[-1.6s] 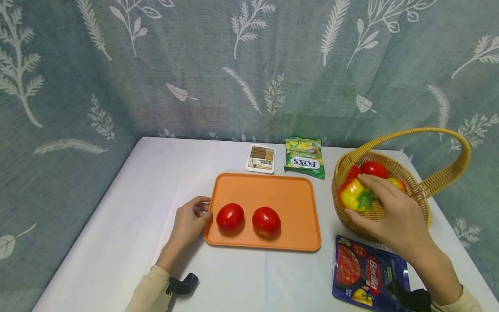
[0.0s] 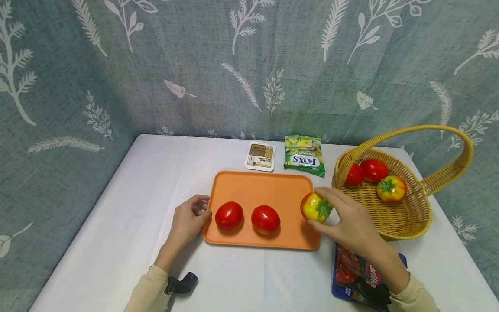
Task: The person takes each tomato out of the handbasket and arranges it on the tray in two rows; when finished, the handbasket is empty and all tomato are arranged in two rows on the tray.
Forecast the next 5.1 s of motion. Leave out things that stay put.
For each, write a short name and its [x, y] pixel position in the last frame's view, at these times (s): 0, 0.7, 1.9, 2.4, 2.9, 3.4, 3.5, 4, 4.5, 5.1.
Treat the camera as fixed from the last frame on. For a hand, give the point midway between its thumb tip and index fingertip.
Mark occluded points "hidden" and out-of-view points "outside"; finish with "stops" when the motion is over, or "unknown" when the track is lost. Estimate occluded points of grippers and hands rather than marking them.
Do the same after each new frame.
yellow-red tomato with green stem: [316, 208] [307, 216] [303, 220] stops
right hand: [306, 206] [295, 214] [290, 216] [291, 216] [293, 215] [305, 208] [309, 206] [323, 198] [337, 194] [350, 188]

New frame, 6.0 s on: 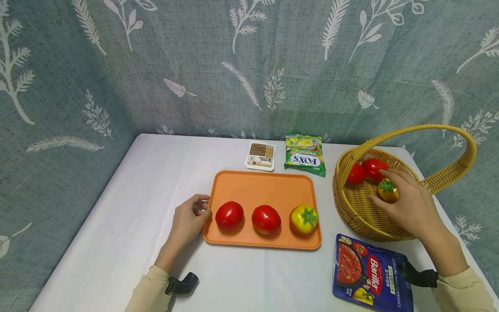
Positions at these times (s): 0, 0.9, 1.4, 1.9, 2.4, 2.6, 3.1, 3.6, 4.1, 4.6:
yellow-red tomato with green stem: [390, 190] [390, 189] [392, 188] [389, 191] [387, 192] [387, 192] [387, 190] [385, 188] [376, 189] [353, 188]
right hand: [369, 185] [374, 186] [378, 185] [377, 188] [375, 190] [374, 190] [375, 188] [372, 188] [362, 190] [340, 190]

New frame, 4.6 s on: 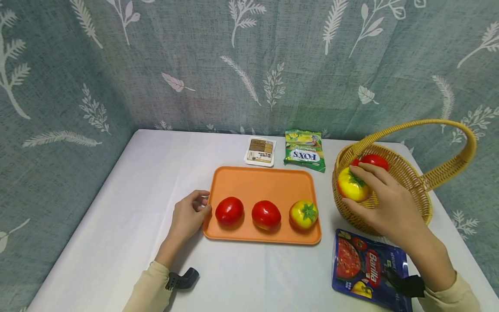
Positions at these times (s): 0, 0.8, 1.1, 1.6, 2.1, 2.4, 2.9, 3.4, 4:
yellow-red tomato with green stem: [354, 184] [327, 179] [316, 177] [307, 180] [300, 183] [298, 183] stops
right hand: [341, 186] [313, 180] [303, 179] [293, 180] [286, 182] stops

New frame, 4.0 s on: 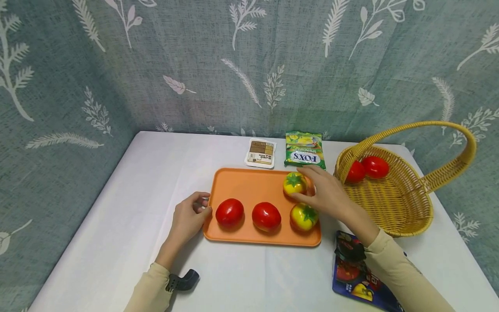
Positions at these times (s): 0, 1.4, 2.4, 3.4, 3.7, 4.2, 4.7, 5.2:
right hand: [287, 183] [334, 188] [361, 171] [369, 158] [365, 156] [367, 159] [364, 162] [367, 167]

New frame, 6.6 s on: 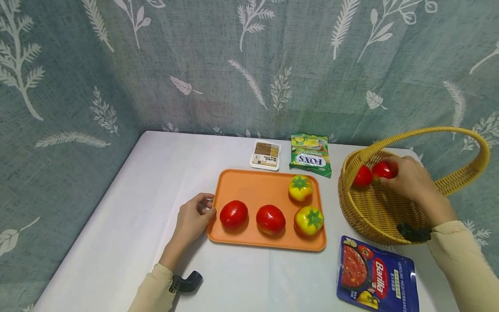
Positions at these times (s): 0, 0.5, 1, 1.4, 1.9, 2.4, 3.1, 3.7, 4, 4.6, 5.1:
red oval tomato: [385, 171] [389, 173] [389, 177] [387, 177] [381, 180] [374, 182] [347, 184] [324, 179] [310, 177] [283, 180] [270, 181]
right hand: [374, 170] [376, 172] [375, 175] [374, 177] [367, 179] [360, 184] [334, 187] [312, 180] [298, 179] [271, 181] [257, 181]

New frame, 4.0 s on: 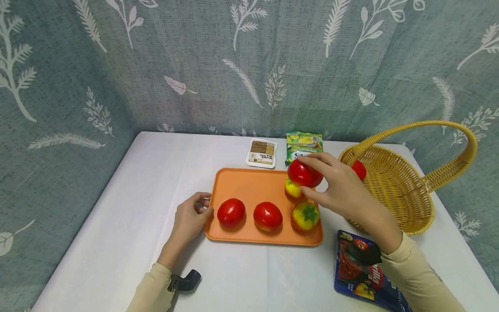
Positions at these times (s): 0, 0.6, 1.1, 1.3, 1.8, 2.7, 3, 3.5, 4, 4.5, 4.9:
red oval tomato: [305, 172] [279, 177] [266, 178] [263, 179] [259, 183] [260, 185] stops
right hand: [293, 175] [267, 178] [253, 178] [251, 180] [246, 184] [248, 187] [248, 186] [254, 179] [277, 177] [312, 180] [329, 184]

